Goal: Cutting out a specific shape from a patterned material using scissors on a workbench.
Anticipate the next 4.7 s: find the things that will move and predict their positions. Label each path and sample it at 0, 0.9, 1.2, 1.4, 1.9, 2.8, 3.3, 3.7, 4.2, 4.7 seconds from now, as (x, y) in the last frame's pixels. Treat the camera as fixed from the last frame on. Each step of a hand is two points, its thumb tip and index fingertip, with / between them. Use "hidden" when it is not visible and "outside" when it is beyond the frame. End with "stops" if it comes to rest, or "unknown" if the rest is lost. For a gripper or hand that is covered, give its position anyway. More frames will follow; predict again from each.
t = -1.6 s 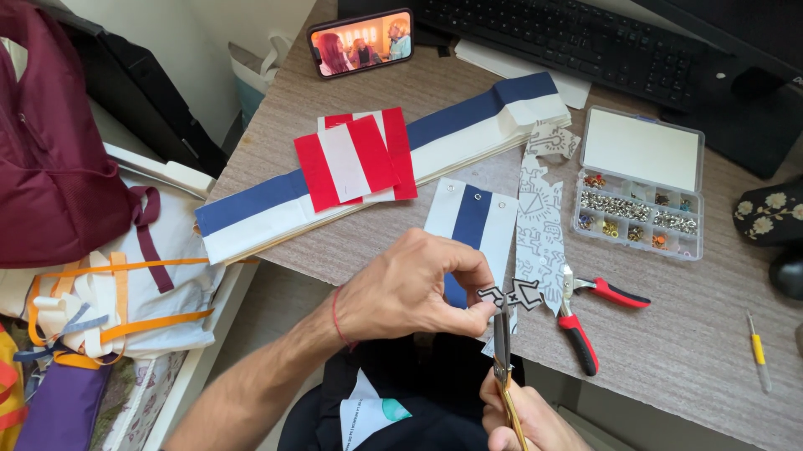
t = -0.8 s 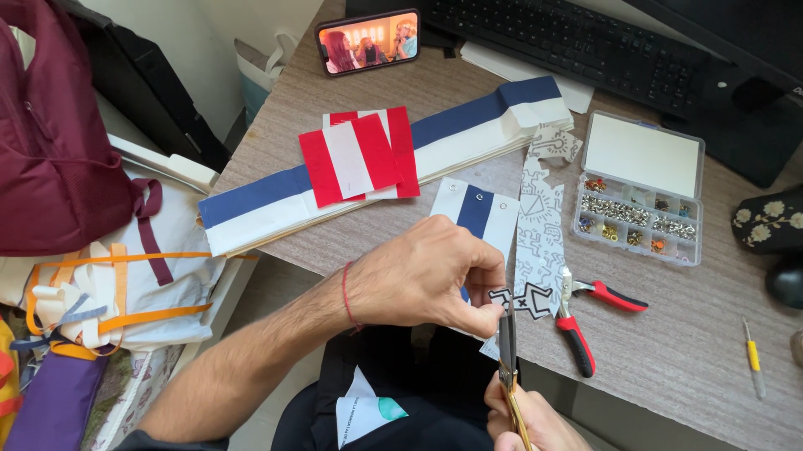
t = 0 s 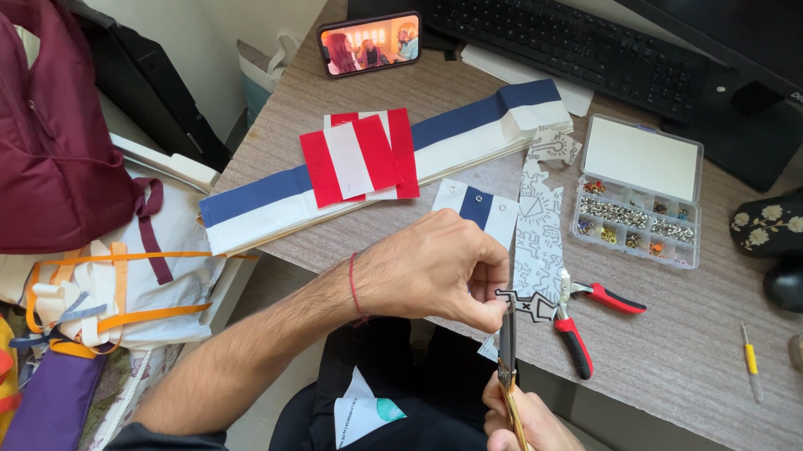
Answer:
gold-handled scissors: (507, 378) (506, 372) (512, 372) (511, 370) (506, 370) (505, 369) (503, 367) (499, 367) stops
small black-outlined figure cutout: (526, 306) (541, 308) (549, 312) (552, 310) (536, 301) (543, 300) (541, 302) (539, 302) (539, 295) (540, 293)
left hand: (489, 307)/(481, 303) (506, 307)/(501, 310) (512, 311)/(505, 313) (513, 307)/(508, 311) (508, 302)/(500, 303) (511, 299)/(511, 302) (507, 302)/(507, 305) (510, 301)/(505, 305) (515, 298)/(506, 302) (519, 284)/(510, 290)
right hand: (491, 439)/(507, 419) (496, 430)/(497, 413) (509, 435)/(500, 414) (508, 431)/(502, 412) (512, 427)/(501, 416) (511, 423)/(498, 417) (512, 419)/(492, 415) (500, 418)/(489, 412) (492, 413)/(487, 411) (499, 411)/(490, 411)

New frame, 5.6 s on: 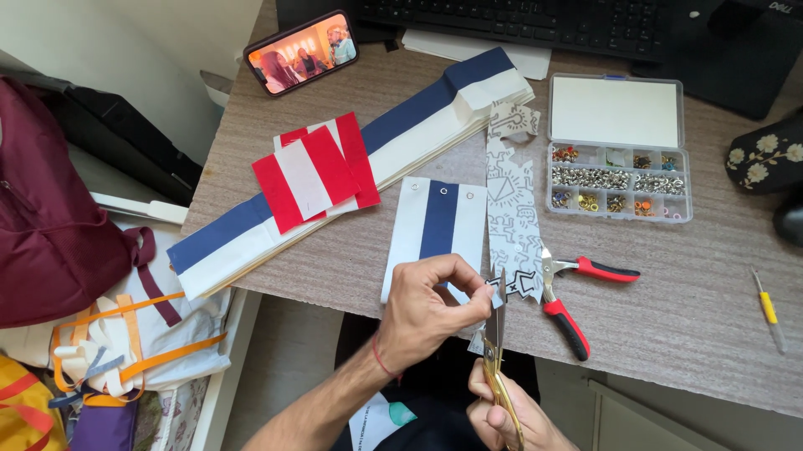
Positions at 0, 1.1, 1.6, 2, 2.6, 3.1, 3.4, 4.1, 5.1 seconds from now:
small black-outlined figure cutout: (512, 284) (508, 284) (505, 282) (505, 283) (505, 310) (507, 311) (506, 308) (505, 309) (490, 306)
left hand: (490, 291)/(480, 299) (488, 294)/(476, 304) (487, 297)/(474, 310) (490, 296)/(477, 311) (477, 310)/(472, 310) (478, 312)/(469, 311) (477, 312)/(468, 309) (477, 312)/(470, 308) (489, 295)/(484, 297)
right hand: (494, 416)/(487, 405) (487, 419)/(485, 405) (485, 418)/(483, 405) (482, 417)/(481, 407) (505, 431)/(501, 413) (506, 430)/(505, 411) (502, 430)/(505, 411) (495, 428)/(504, 413) (488, 421)/(496, 403)

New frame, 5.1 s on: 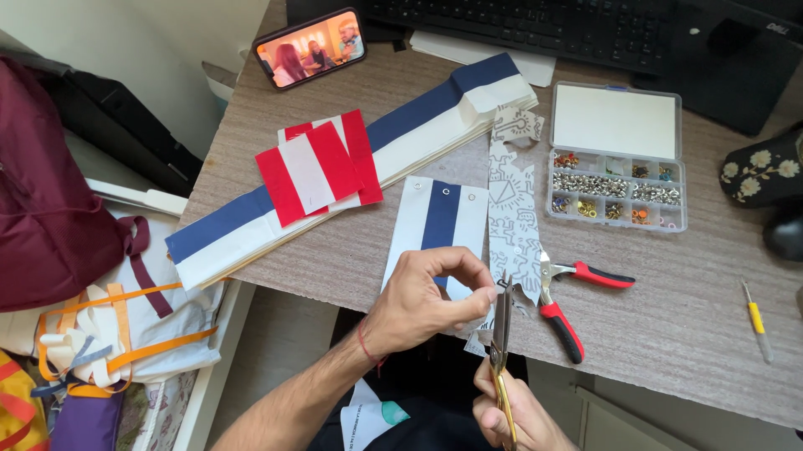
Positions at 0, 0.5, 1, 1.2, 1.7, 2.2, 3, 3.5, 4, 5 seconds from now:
gold-handled scissors: (498, 361) (502, 368) (514, 365) (513, 358) (505, 359) (507, 363) (502, 360) (505, 339) (519, 339) (710, 317)
small black-outlined figure cutout: (494, 304) (491, 312) (507, 299) (523, 305) (512, 303) (505, 299) (499, 297) (505, 272) (510, 277) (523, 273)
left hand: (493, 294)/(488, 295) (480, 318)/(475, 313) (495, 315)/(490, 312) (524, 328)/(508, 300) (511, 296)/(504, 304) (504, 296)/(496, 303) (501, 294)/(497, 297) (511, 269)/(507, 271) (513, 266)/(510, 268) (533, 267)/(525, 257)
right hand: (486, 419)/(493, 402) (503, 437)/(500, 412) (512, 427)/(513, 405) (510, 416)/(500, 399) (496, 414)/(495, 397) (501, 420)/(504, 401) (494, 418)/(497, 403) (499, 386)/(498, 384) (518, 387)/(509, 385) (681, 357)/(705, 345)

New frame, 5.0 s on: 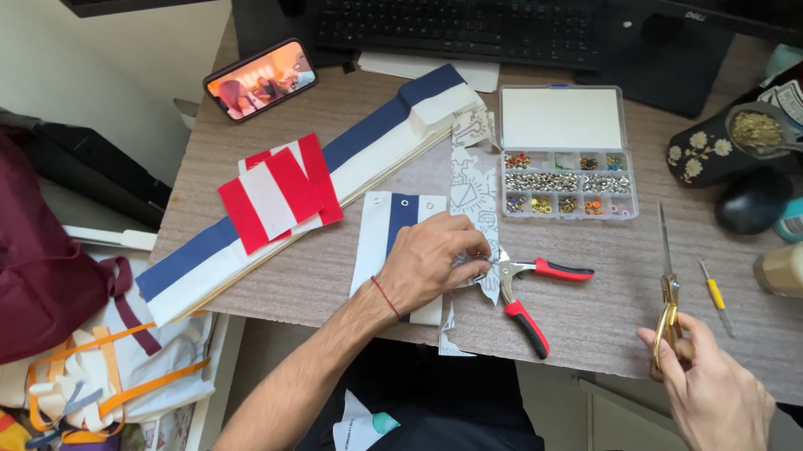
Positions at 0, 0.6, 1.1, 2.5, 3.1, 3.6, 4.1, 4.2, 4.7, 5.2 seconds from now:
gold-handled scissors: (670, 296) (660, 273) (672, 274) (669, 286) (666, 284) (682, 295) (672, 372) (642, 370) (420, 400) (424, 384)
small black-outlined figure cutout: (481, 272) (364, 269) (348, 269) (375, 286) (368, 294) (367, 296) (364, 304) (360, 293) (382, 323) (384, 331)
left hand: (489, 266)/(481, 257) (371, 268)/(347, 267) (360, 309)/(345, 276) (387, 314)/(367, 278) (378, 309)/(363, 290) (375, 315)/(369, 284) (360, 300)/(357, 303) (356, 295)/(350, 290) (385, 326)/(367, 310) (392, 327)/(374, 318)
right hand: (646, 338)/(670, 323) (657, 315)/(674, 295) (653, 307)/(673, 292) (638, 311)/(672, 301) (630, 309)/(665, 301) (650, 314)/(675, 302) (640, 343)/(663, 348) (580, 380)/(596, 380) (388, 450)/(415, 425) (410, 443)/(422, 421)

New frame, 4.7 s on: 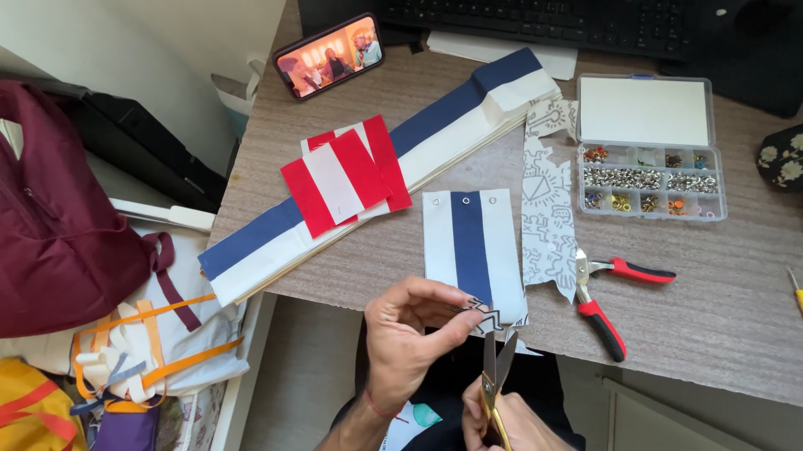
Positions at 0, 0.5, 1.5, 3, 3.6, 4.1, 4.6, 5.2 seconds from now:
gold-handled scissors: (489, 393) (503, 378) (505, 371) (505, 373) (501, 378) (504, 385) (507, 379) (511, 376)
small black-outlined figure cutout: (486, 316) (502, 325) (493, 310) (498, 304) (509, 299) (511, 316) (519, 314) (530, 307)
left hand: (481, 319)/(463, 301) (497, 320)/(482, 310) (493, 307)/(483, 299) (511, 320)/(493, 281) (486, 304)/(481, 297) (484, 309)/(455, 291) (493, 306)/(463, 292) (500, 298)/(473, 288)
right hand: (463, 442)/(482, 418) (501, 438)/(493, 415) (495, 434)/(495, 413) (490, 433)/(497, 413) (490, 439)/(499, 420) (509, 445)/(504, 424) (503, 442)/(507, 423) (502, 438)/(512, 422)

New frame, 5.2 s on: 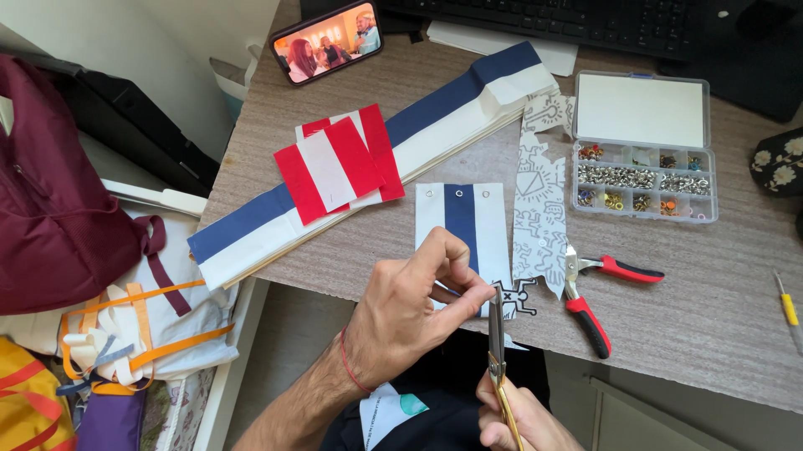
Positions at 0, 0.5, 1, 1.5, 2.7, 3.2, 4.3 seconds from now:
small black-outlined figure cutout: (514, 298) (521, 308) (524, 314) (528, 309) (525, 315) (519, 319) (520, 325)
left hand: (486, 289)/(460, 278) (492, 302)/(457, 288) (494, 304)/(460, 294) (498, 302)/(462, 290) (499, 306)/(464, 285) (496, 307)/(467, 281) (494, 315)/(469, 287)
right hand: (485, 430)/(496, 415) (502, 436)/(493, 411) (505, 436)/(492, 409) (502, 430)/(492, 410) (502, 433)/(496, 413) (499, 433)/(492, 413) (507, 434)/(496, 418)

